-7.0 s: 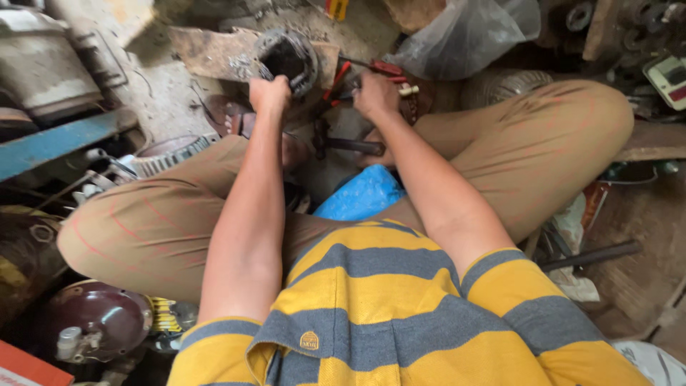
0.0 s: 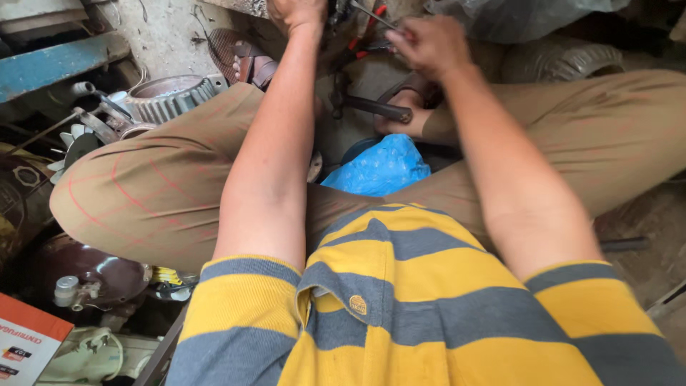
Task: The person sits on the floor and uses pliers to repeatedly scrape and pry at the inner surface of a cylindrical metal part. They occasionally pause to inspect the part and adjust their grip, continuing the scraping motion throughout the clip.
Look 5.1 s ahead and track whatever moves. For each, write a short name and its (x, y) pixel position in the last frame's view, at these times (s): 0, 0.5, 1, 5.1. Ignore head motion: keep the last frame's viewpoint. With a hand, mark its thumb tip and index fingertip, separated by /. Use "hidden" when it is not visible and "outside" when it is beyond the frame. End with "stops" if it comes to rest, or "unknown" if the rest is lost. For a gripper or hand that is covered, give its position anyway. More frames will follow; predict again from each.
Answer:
pliers with red and white handles: hidden (401, 39) (450, 69) (415, 65)
red-handled screwdriver: (394, 28) (425, 7) stops
right hand: (384, 35)/(404, 38) (406, 54)/(409, 37) (471, 97)/(461, 95) (426, 101)/(416, 64)

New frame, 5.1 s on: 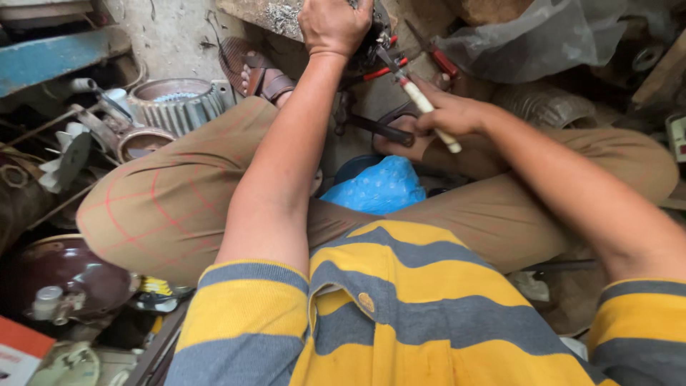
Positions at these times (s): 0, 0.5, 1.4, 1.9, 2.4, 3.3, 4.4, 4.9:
dark cylindrical metal motor stator: (372, 30) (373, 33) (376, 39) (380, 45) (379, 30) (376, 37) (377, 52) (373, 16)
pliers with red and white handles: (413, 93) (427, 82) (414, 98) (410, 85) (407, 67) (447, 88) (425, 94) (404, 68)
left hand: outside outside outside outside/(358, 4) outside outside outside outside
right hand: (421, 128)/(412, 92) (455, 112)/(415, 96) (421, 137)/(402, 126) (407, 103)/(403, 59) (394, 79)/(389, 40) (477, 114)/(446, 105) (439, 122)/(429, 119) (392, 101)/(390, 61)

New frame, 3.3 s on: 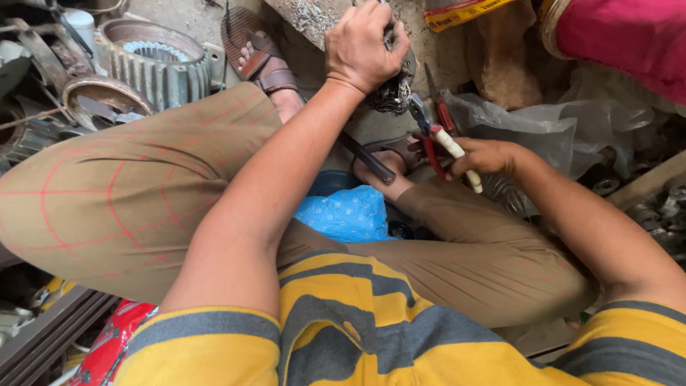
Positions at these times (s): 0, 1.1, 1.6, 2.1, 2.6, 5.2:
dark cylindrical metal motor stator: (392, 77) (388, 91) (396, 53) (394, 62) (393, 58) hidden
pliers with red and white handles: (436, 139) (415, 140) (405, 107) (425, 96) (408, 120) hidden
left hand: (399, 24)/(385, 27) (398, 32)/(387, 29) (424, 19)/(396, 13) (417, 44)/(414, 6) (417, 39)/(412, 8) unknown
right hand: (453, 174)/(429, 154) (420, 172)/(411, 164) (383, 133)/(394, 94) (424, 125)/(429, 97) (397, 152)/(427, 135) unknown

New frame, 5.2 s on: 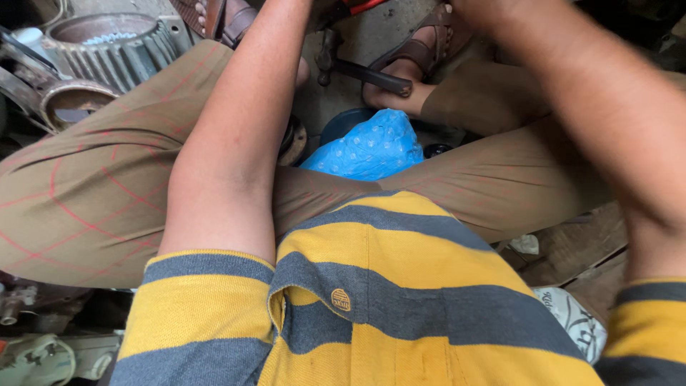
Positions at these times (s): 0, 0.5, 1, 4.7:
pliers with red and white handles: hidden hidden outside (438, 3)

